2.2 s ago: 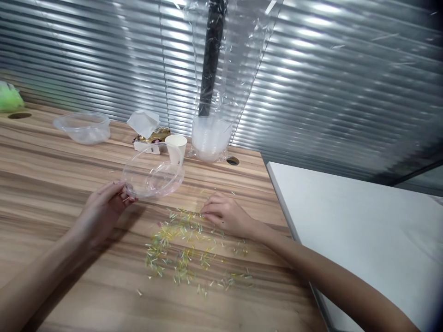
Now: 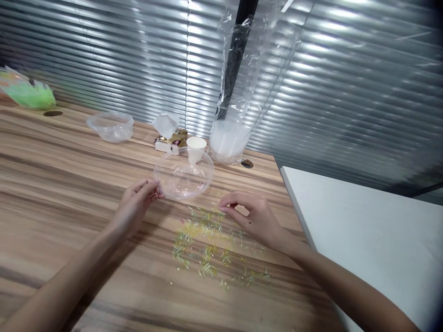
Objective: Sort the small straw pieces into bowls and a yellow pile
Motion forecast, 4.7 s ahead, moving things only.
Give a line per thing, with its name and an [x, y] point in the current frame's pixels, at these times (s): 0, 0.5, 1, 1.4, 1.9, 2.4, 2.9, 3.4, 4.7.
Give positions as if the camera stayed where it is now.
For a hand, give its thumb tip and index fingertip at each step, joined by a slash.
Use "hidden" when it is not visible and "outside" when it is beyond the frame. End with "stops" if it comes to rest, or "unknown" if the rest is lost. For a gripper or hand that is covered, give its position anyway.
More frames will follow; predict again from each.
clear plastic bowl with pink straw pieces: [183, 175] [191, 180] [197, 188] [195, 184] [180, 173] [152, 158] [154, 166] [156, 169] [165, 175]
pile of yellow and green straw pieces: [208, 243] [208, 243] [208, 243] [208, 243] [203, 232] [203, 239] [203, 238] [209, 239] [209, 239]
left hand: [161, 182]/[158, 191] [165, 186]/[161, 197] [170, 191]/[165, 201] [167, 187]/[164, 197] [158, 178]/[154, 185] [125, 170]/[120, 179] [129, 176]/[126, 183] [132, 178]/[129, 181] [142, 181]/[140, 184]
right hand: [222, 207]/[220, 211] [223, 188]/[218, 193] [223, 182]/[217, 187] [235, 191]/[223, 180] [191, 268]/[181, 250] [214, 281]/[202, 247] [219, 279]/[207, 241] [250, 222]/[235, 201] [322, 279]/[293, 256]

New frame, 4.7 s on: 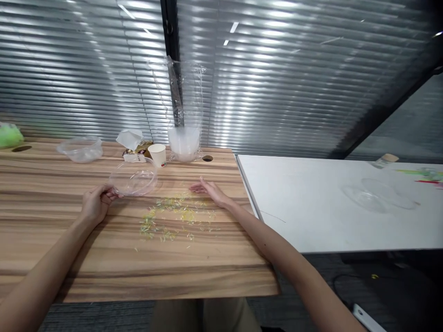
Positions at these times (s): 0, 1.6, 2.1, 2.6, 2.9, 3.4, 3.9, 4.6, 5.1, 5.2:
empty clear plastic bowl: [81, 148] [81, 148] [81, 148] [80, 151] [103, 156] [197, 159] [211, 164] [218, 167] stops
empty clear plastic bowl: [82, 151] [82, 151] [82, 151] [83, 155] [105, 159] [198, 162] [212, 167] [218, 169] [219, 173] [219, 173]
right hand: [246, 221]/[233, 215] [194, 193]/[189, 200] [207, 178]/[202, 183] [205, 177]/[200, 184] [204, 178]/[199, 185] [208, 180]/[214, 164] [217, 175]/[223, 164] [221, 173]/[229, 162] [219, 174]/[231, 161] [215, 175]/[229, 161]

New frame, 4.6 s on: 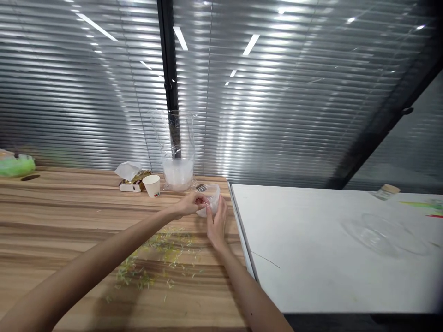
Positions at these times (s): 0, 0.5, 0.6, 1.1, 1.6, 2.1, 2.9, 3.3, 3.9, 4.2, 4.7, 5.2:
empty clear plastic bowl: [207, 200] [208, 204] [208, 202] [204, 181] [78, 234] [83, 244] stops
left hand: [211, 208]/[207, 209] [209, 201]/[205, 205] [208, 196]/[207, 200] [192, 192]/[196, 195] [59, 262]/[77, 257] [132, 288]/[134, 252] [152, 294]/[163, 260] [137, 311]/[148, 269] [144, 288]/[149, 252] [107, 311]/[114, 271] outside/[130, 298] [107, 328]/[128, 285]
right hand: [210, 206]/[220, 195] [208, 208]/[221, 194] [204, 208]/[219, 194] [211, 209]/[227, 195] [207, 211]/[213, 195] [176, 245]/[173, 235] [169, 260]/[170, 237] [164, 266]/[166, 236] [170, 258]/[170, 237] [163, 270]/[163, 245] [176, 250]/[176, 230] [182, 239]/[181, 222]

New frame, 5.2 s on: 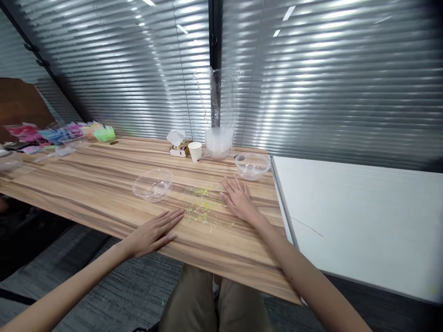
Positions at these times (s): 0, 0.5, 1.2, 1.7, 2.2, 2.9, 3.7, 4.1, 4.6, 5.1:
left hand: [174, 236]/[184, 215] [183, 222]/[189, 202] [181, 219]/[188, 202] [178, 223]/[184, 206] [182, 226]/[193, 213] [185, 226]/[196, 214] [188, 230]/[200, 215] [180, 221]/[190, 211] [181, 218]/[188, 207] [183, 218]/[188, 213]
right hand: [222, 194]/[220, 181] [226, 190]/[224, 180] [232, 189]/[229, 179] stops

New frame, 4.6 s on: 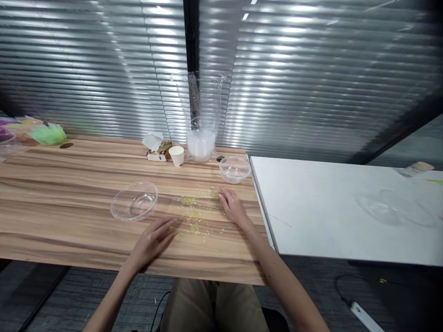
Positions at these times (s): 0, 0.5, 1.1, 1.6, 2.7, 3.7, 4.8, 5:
left hand: [173, 234]/[178, 221] [175, 233]/[179, 226] [169, 224]/[170, 224] [174, 235]/[184, 223] [175, 239]/[182, 223] [187, 236]/[192, 218] [184, 232]/[189, 218] [184, 232]/[189, 218]

